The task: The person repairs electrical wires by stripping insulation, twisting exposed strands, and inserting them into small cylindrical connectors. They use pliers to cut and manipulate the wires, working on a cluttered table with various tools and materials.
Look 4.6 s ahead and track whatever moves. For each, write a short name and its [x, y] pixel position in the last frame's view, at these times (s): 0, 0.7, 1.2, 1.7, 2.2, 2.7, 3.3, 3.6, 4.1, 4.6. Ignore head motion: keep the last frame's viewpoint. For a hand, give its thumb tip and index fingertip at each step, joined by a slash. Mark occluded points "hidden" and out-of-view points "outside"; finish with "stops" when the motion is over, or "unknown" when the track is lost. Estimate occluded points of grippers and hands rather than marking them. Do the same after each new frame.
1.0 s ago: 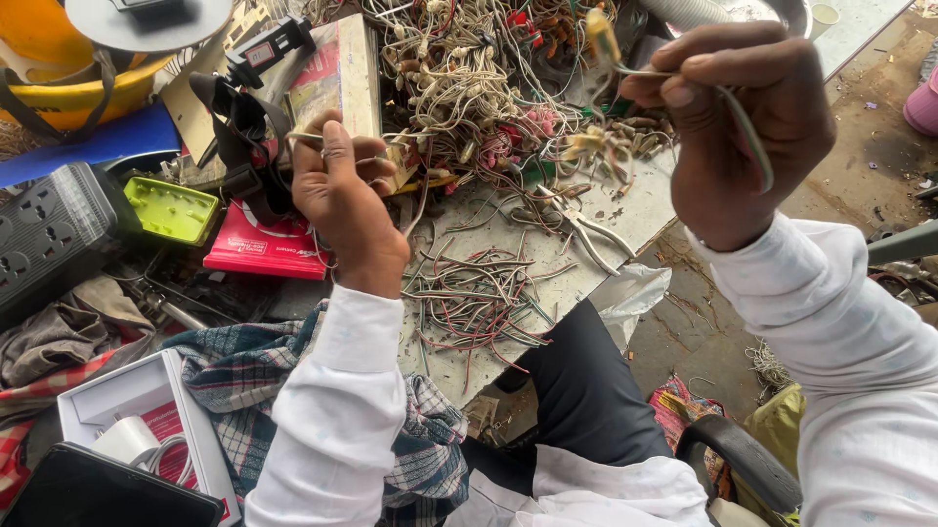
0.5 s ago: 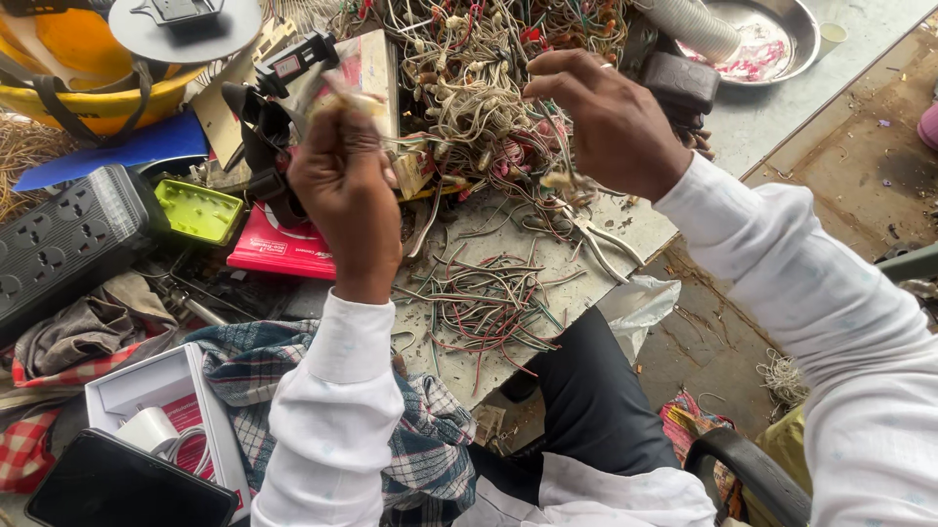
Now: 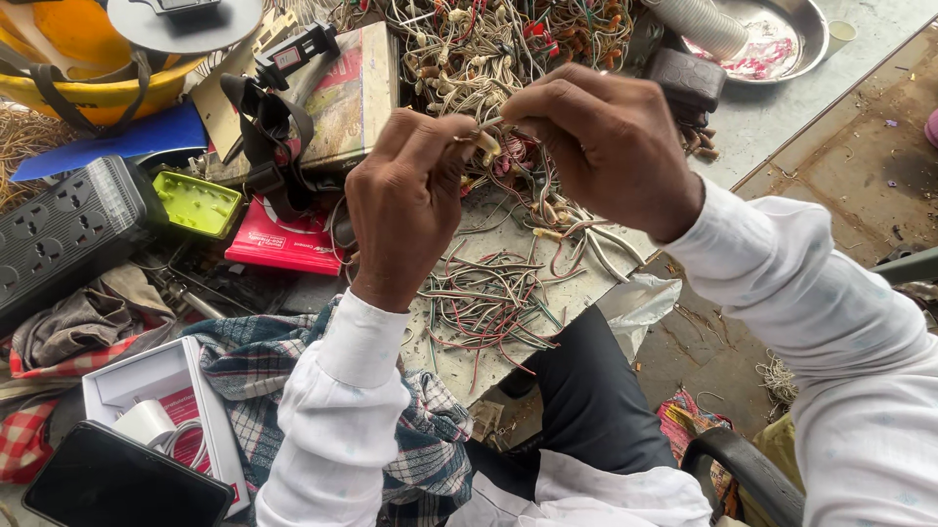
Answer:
wire with yellowish cylindrical connector: [485, 141] [489, 139] [486, 158] [510, 164] [515, 151] [508, 148] [502, 131] [487, 117] [494, 110] [482, 99]
metal cutting pliers: [601, 242] [601, 242] [601, 242] [601, 242] [601, 242] [601, 242] [601, 242] [601, 242] [603, 240] [645, 231]
left hand: [471, 136]/[471, 127] [488, 150]/[485, 120] [495, 163]/[487, 142] [508, 175]/[509, 161] [511, 173]/[509, 153] [502, 170]/[492, 144] [474, 152]/[476, 142] [462, 144]/[463, 129] [471, 143]/[467, 136] [462, 133]/[458, 132]
right hand: [516, 115]/[513, 112] [520, 123]/[514, 101] [496, 179]/[494, 151] [529, 178]/[517, 146] [533, 165]/[525, 135] [518, 152]/[517, 128] [561, 182]/[571, 132] [624, 233]/[624, 216] [604, 264]/[612, 223] [648, 237]/[663, 209]

